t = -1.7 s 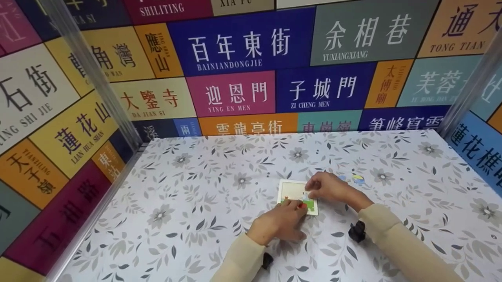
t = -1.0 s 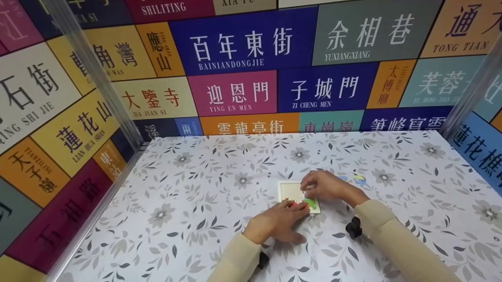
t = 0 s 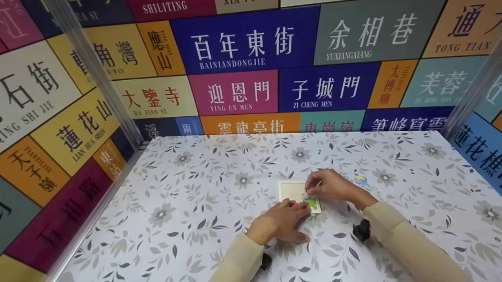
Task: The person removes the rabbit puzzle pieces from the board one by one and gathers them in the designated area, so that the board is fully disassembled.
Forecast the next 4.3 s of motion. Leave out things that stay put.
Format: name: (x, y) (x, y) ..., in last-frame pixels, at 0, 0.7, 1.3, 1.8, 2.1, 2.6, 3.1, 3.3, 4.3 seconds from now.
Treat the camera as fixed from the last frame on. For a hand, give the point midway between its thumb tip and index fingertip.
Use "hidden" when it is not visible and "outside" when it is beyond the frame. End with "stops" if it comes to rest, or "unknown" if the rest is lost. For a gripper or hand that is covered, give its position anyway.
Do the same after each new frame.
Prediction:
pale white and green puzzle piece: (310, 194) (360, 191) stops
left hand: (316, 220) (315, 221) (316, 221) (323, 224) (328, 228) stops
right hand: (313, 187) (361, 182) (359, 181) (320, 181) (307, 185) (295, 193) stops

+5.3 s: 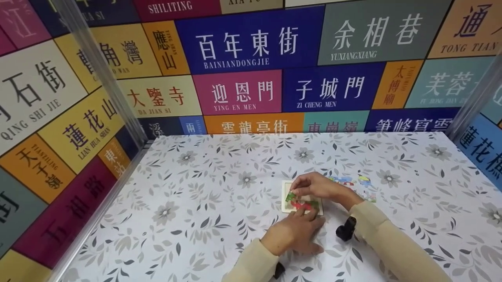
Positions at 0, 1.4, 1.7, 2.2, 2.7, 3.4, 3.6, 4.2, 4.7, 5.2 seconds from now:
green puzzle piece with brown detail: (292, 197) (340, 207) stops
red puzzle piece: (300, 204) (300, 204) (300, 204) (300, 204) (301, 205) (302, 205) (302, 205) (320, 196) (357, 206) (354, 207)
right hand: (298, 189) (330, 190) (321, 189) (305, 191) (305, 196) (309, 198) (309, 198) (329, 190) (364, 198) (360, 199)

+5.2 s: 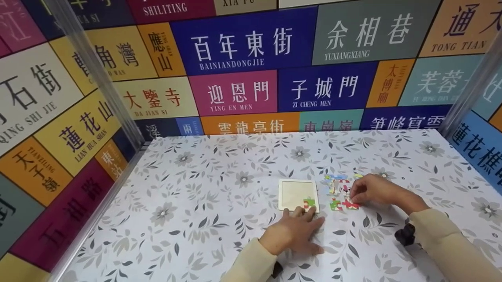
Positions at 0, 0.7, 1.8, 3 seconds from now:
green puzzle piece with red edge: (309, 203) (309, 203) (308, 204) (349, 187)
right hand: (356, 196) (326, 183) (311, 198) (350, 184)

